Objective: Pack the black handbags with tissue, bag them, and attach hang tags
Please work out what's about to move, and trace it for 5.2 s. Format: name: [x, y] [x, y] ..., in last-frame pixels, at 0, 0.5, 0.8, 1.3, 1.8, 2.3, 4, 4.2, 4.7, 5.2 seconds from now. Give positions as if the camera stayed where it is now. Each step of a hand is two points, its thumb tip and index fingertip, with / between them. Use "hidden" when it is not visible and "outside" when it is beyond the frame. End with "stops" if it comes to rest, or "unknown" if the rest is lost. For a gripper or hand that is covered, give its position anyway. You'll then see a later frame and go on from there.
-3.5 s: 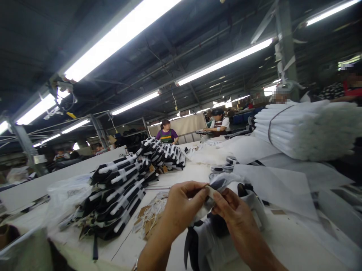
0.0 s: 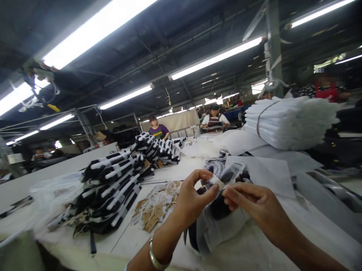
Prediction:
tissue-wrapped black handbag: [219, 211] [219, 215] [221, 214] [221, 215] [222, 214] [223, 217] hidden [225, 207] stops
brown hang tag with string: hidden hidden hidden hidden hidden hidden hidden hidden [155, 222] [163, 216]
left hand: [215, 188]/[211, 178] [215, 195]/[210, 185] [215, 194]/[208, 184] [215, 195]/[209, 183] [215, 195]/[209, 181] [215, 198]/[209, 183] [173, 177]/[175, 170] [161, 190]/[163, 188] [165, 227]/[165, 229] [156, 184]/[155, 185]
right hand: [226, 191]/[223, 197] [218, 190]/[225, 209] [220, 190]/[224, 206] [225, 198]/[221, 203] [227, 196]/[224, 205] [223, 196]/[220, 195] unknown

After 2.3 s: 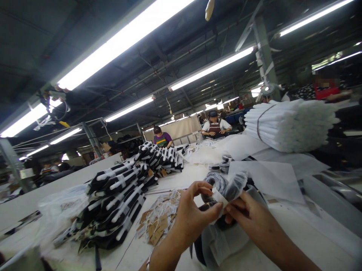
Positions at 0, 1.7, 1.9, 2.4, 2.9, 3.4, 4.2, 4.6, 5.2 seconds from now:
tissue-wrapped black handbag: [225, 226] hidden [229, 215] stops
brown hang tag with string: hidden hidden hidden [160, 235] [167, 227] [170, 211] [219, 200] [216, 225] [249, 235]
left hand: [217, 206]/[210, 190] [175, 186]/[177, 178] [164, 200]/[166, 198] [170, 240]/[170, 242] [159, 194]/[159, 195] [165, 167]/[170, 165] [193, 190]/[193, 195] [188, 170]/[189, 173] [215, 180]/[219, 189]

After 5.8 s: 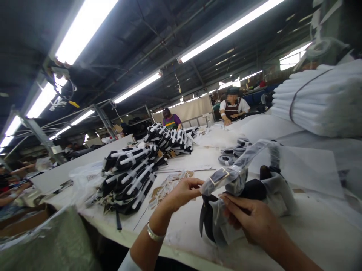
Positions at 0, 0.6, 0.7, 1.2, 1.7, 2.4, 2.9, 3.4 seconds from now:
brown hang tag with string: [232, 212] [220, 200] [220, 204] [227, 223] [204, 195] [200, 200] [184, 221] [223, 229]
left hand: [209, 192]/[208, 191] [205, 185]/[204, 187] [198, 180]/[199, 184] [191, 194]/[195, 191] [198, 202]/[201, 190] [202, 200]/[205, 192] [176, 223]/[167, 210] [228, 235]/[225, 236]
right hand: [223, 198]/[219, 206] [216, 196]/[213, 195] [221, 204]/[217, 193] [239, 227]/[222, 218] [210, 193]/[203, 179] [206, 194]/[195, 169] [216, 196]/[199, 186] [221, 196]/[205, 184]

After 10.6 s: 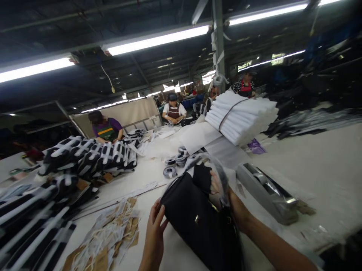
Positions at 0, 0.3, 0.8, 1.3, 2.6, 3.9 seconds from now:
black handbag with gold clasp: [201, 222] [197, 218] [189, 217] [193, 233] stops
white tissue sheet: [209, 178] [209, 178] [209, 178] [209, 178] [209, 178] [182, 161]
left hand: [162, 205]/[161, 199] [142, 265]/[142, 257] [190, 261]/[185, 224] outside/[197, 246] outside/[202, 259] unknown

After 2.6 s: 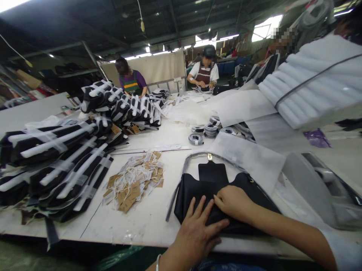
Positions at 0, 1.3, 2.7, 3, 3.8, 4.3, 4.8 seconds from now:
white tissue sheet: [249, 160] [236, 128] [232, 199] [232, 201] [226, 201] stops
right hand: [215, 194]/[222, 205] [257, 146]/[245, 141] [233, 226]/[221, 207] [233, 219]/[221, 205] [241, 212]/[220, 205] [246, 218]/[220, 208] [242, 215]/[222, 204]

